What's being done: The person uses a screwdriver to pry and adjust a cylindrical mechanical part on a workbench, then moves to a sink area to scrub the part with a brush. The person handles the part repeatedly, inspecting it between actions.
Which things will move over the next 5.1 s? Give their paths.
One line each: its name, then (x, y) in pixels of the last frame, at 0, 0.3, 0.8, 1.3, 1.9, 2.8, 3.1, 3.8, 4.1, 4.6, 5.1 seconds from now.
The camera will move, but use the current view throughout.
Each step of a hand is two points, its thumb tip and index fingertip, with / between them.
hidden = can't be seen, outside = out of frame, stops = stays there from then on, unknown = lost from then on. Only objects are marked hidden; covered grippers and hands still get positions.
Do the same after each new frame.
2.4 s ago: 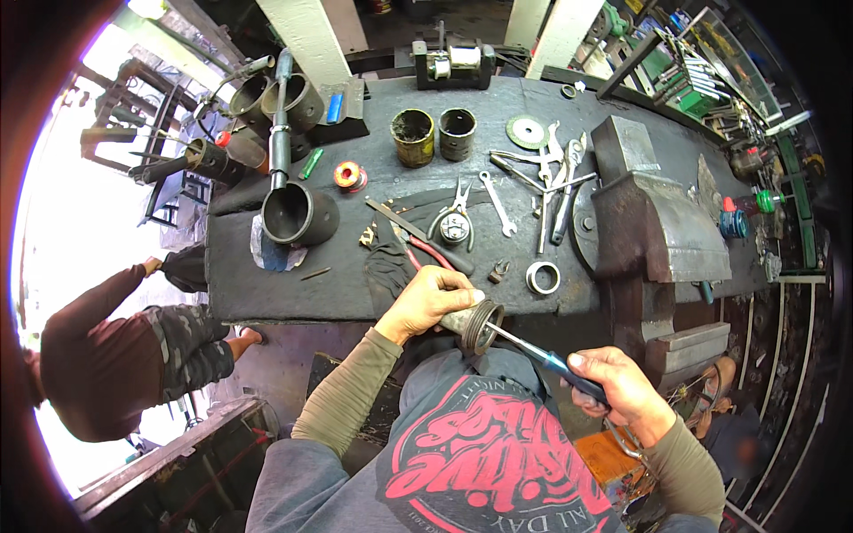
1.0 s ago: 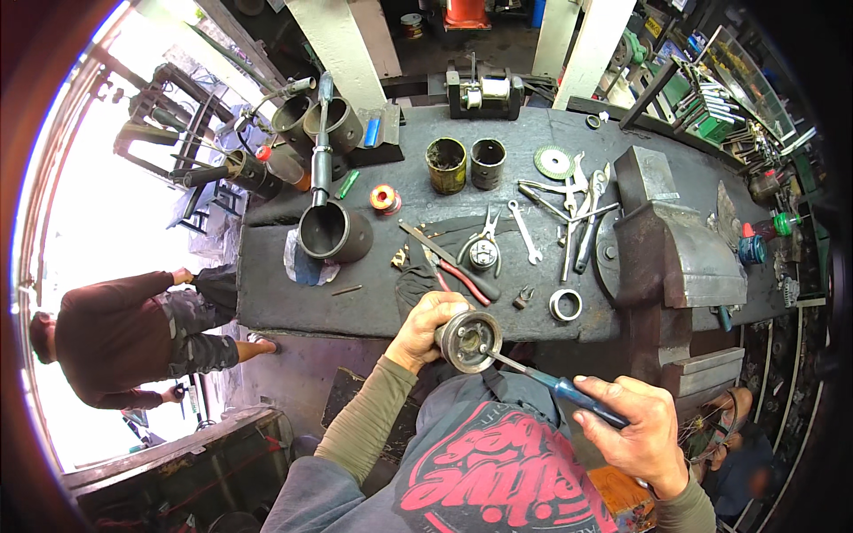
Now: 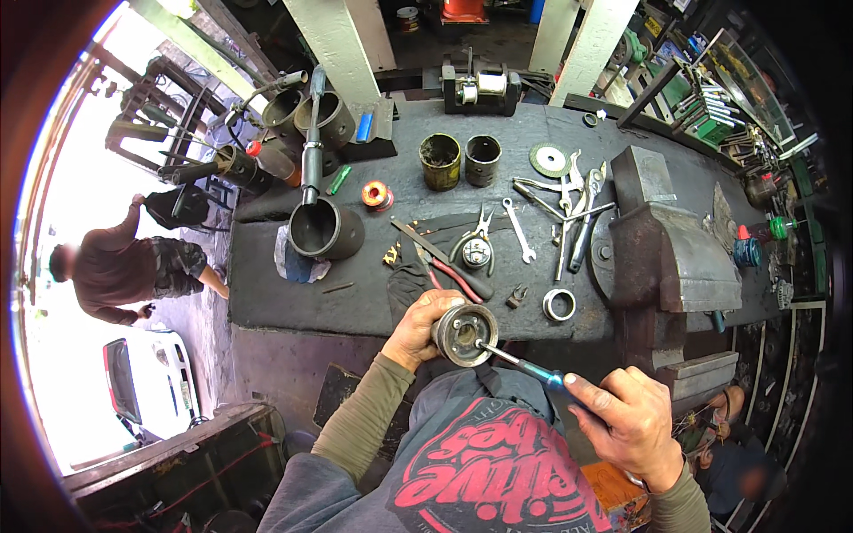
blue-handled screwdriver: (546, 377) (550, 385) (548, 394) (540, 369) (512, 353) (503, 348) (495, 347) (502, 362) (507, 355) (513, 365) (602, 312)
grimy metal cylinder with ribbed rim: (464, 333) (476, 344) (475, 340) (476, 298) (454, 285) (445, 274) (440, 275) (445, 288) (451, 286) (467, 279) (485, 301)
left hand: (457, 297)/(469, 310) (477, 317)/(481, 321) (477, 320)/(480, 318) (478, 277)/(465, 251) (447, 245)/(449, 248) (438, 237)/(441, 237) (435, 237)/(436, 238) (438, 250)/(441, 249) (443, 246)/(445, 246) (468, 247)/(465, 237) (511, 290)/(486, 256)
right hand: (581, 411)/(571, 383) (578, 412)/(573, 389) (558, 417)/(565, 391) (545, 396)/(555, 371) (523, 381)/(532, 351) (514, 373)/(520, 353) (515, 369)/(511, 366) (521, 366)/(505, 382) (520, 382)/(527, 366) (533, 372)/(513, 386) (595, 342)/(606, 325)

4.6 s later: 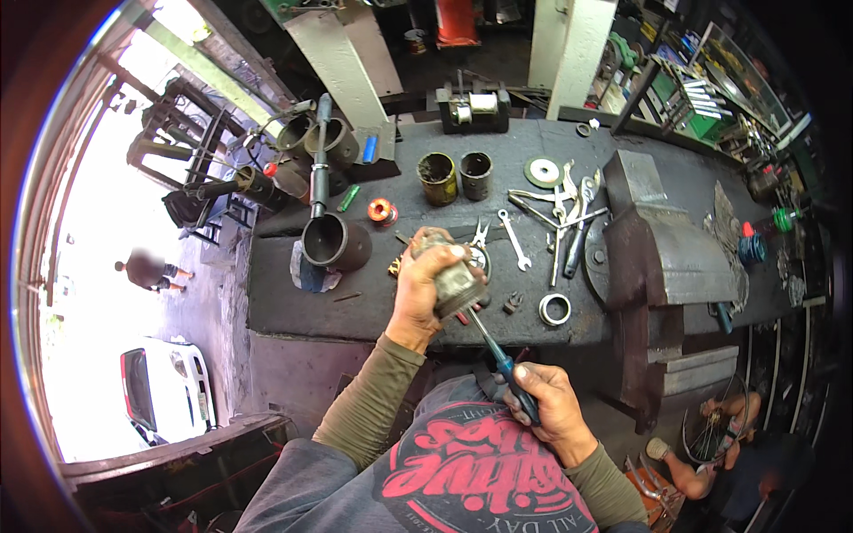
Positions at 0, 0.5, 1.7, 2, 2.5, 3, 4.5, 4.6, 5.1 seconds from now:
blue-handled screwdriver: (504, 364) (599, 315) (579, 270) stops
grimy metal cylinder with ribbed rim: (453, 280) (461, 294) (556, 328) (561, 337) (580, 460) outside hidden hidden hidden
small dark metal plunger: hidden hidden hidden hidden hidden outside outside (461, 527) (580, 465)
left hand: (453, 250)/(451, 243) (484, 283)/(463, 255) (508, 314)/(529, 313) (516, 322)/(541, 319) (575, 433)/(582, 437) outside outside outside (388, 502)/(384, 494)
right hand: (519, 367)/(501, 382) (591, 344)/(602, 327) (540, 347)/(576, 304) (550, 363)/(588, 322) (565, 476)/(596, 467) outside outside outside/(463, 523) (573, 464)/(573, 462)

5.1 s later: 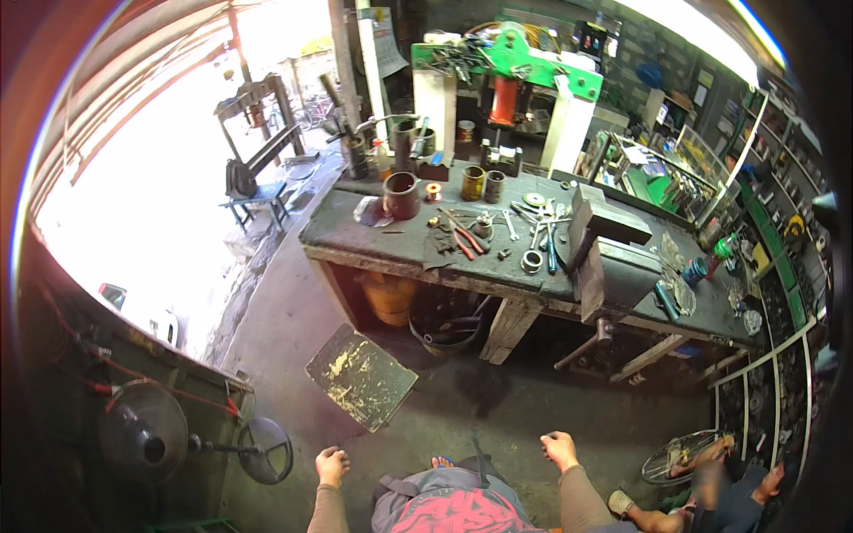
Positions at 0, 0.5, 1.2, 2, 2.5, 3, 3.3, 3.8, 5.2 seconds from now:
gray metal can: (493, 187) (493, 187) (486, 196) (555, 368) outside outside outside hidden hidden
short steel ring sleeve: (532, 261) (532, 261) (522, 262) outside (338, 530) outside outside hidden hidden
small dark metal plunger: (546, 441) (522, 396) hidden hidden hidden hidden hidden (351, 490) hidden
left hand: (340, 454)/(337, 449) (427, 324)/(425, 321) (490, 190)/(494, 189) (562, 363)/(561, 362) outside outside outside outside outside
right hand: (540, 437)/(539, 440) (516, 393)/(521, 392) (514, 275)/(530, 261) outside outside/(341, 525) outside outside (357, 501)/(358, 491) (463, 233)/(483, 226)

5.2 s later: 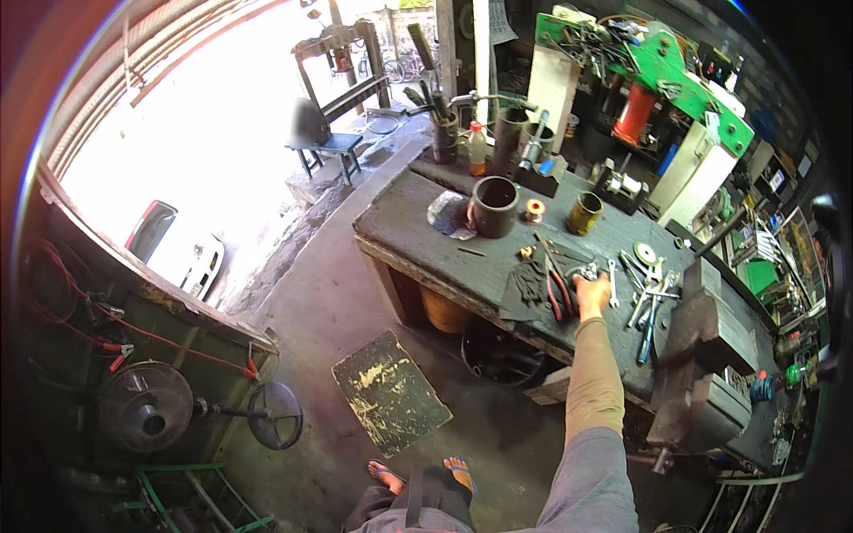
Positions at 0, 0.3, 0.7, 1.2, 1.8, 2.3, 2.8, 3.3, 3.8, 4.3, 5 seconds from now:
silver starter solenoid with terminals: (588, 277) (605, 268) (354, 297) (247, 240) (219, 167) (225, 150) (243, 159) (261, 168) (278, 177) (301, 203) (342, 282)
small dark metal plunger: hidden hidden hidden (258, 244) (283, 192) hidden hidden hidden hidden hidden hidden
left hand: outside outside (261, 379)/(265, 364) (254, 261)/(260, 247) (216, 171)/(234, 169) (232, 152)/(232, 151) (240, 173)/(240, 175) (277, 161)/(283, 164) (281, 187)/(283, 188) (291, 217)/(290, 219) (346, 289)/(338, 288)
right hand: (576, 277)/(599, 274) (582, 264)/(605, 267) (356, 301)/(371, 290) (243, 248)/(260, 232) (277, 193)/(282, 193) (326, 222)/(329, 227) (275, 121)/(281, 123) (212, 86)/(213, 84) (199, 97)/(201, 96) (181, 120)/(182, 121) (247, 314)/(258, 327)

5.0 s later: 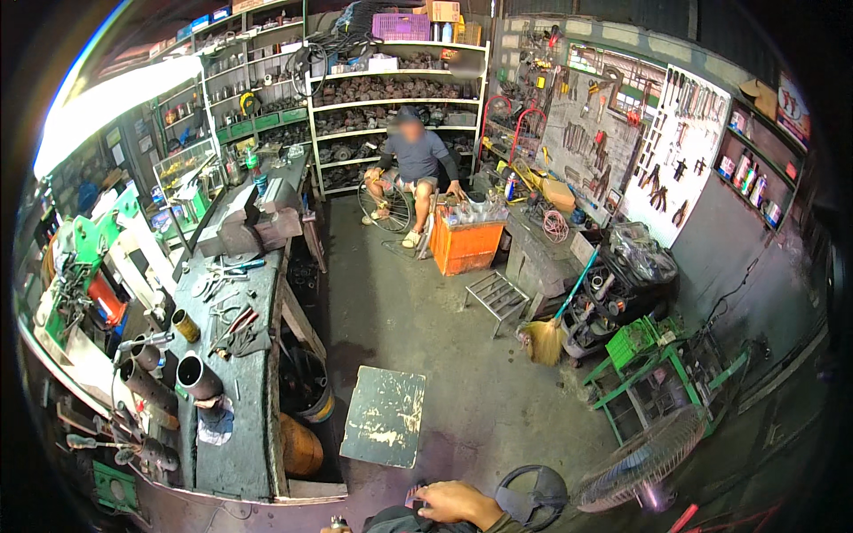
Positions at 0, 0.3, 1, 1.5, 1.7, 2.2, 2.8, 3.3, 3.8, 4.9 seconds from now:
silver starter solenoid with terminals: (337, 525) (339, 465) (364, 418) (380, 387) (378, 321) (375, 297) (390, 232) (400, 224) (402, 245) (484, 312)
small dark metal plunger: hidden hidden hidden hidden hidden hidden (459, 240) (481, 255) (470, 251) hidden
left hand: (340, 518)/(349, 529) (351, 471)/(350, 472) (390, 442)/(396, 452) (390, 388)/(390, 391) (384, 323)/(386, 324) (384, 299)/(380, 301) (402, 233)/(395, 238) (411, 223)/(398, 229) (413, 245)/(406, 248) (469, 343)/(467, 349)
right hand: (417, 512)/(418, 498) (438, 444)/(440, 431) (523, 384)/(527, 390) (519, 354)/(520, 358) (512, 321)/(513, 323) (481, 283)/(483, 286) (455, 238)/(456, 242) (475, 253)/(477, 259) (465, 250)/(469, 254) (439, 262)/(442, 263)

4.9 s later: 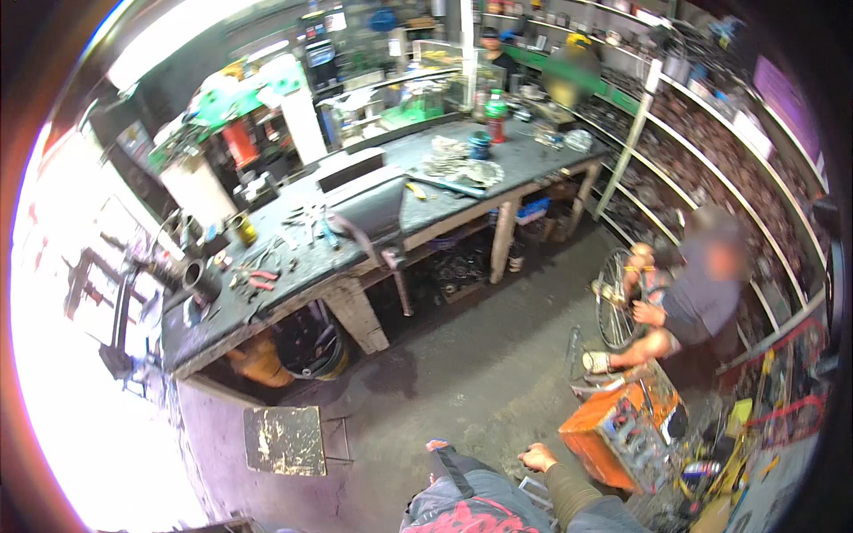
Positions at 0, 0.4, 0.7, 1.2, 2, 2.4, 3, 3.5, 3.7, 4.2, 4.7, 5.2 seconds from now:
silver starter solenoid with terminals: outside outside outside outside hidden hidden (140, 471) (163, 475) hidden hidden hidden hidden
left hand: (364, 527)/(362, 524) outside outside outside (206, 523)/(206, 524) (200, 506)/(204, 508) (140, 465)/(143, 471) (160, 469)/(167, 476) (159, 478)/(161, 478) (139, 485)/(139, 488) (137, 478)/(137, 478) (135, 473)/(133, 474)
right hand: (517, 455)/(524, 456) (401, 398)/(405, 400) (370, 420)/(374, 420) (281, 474)/(287, 473) (205, 423)/(214, 423) (206, 414)/(216, 411) (142, 392)/(146, 392) (121, 377)/(124, 377) (137, 399)/(139, 398) (125, 420)/(130, 418) (149, 425)/(153, 423) (150, 439)/(155, 437)

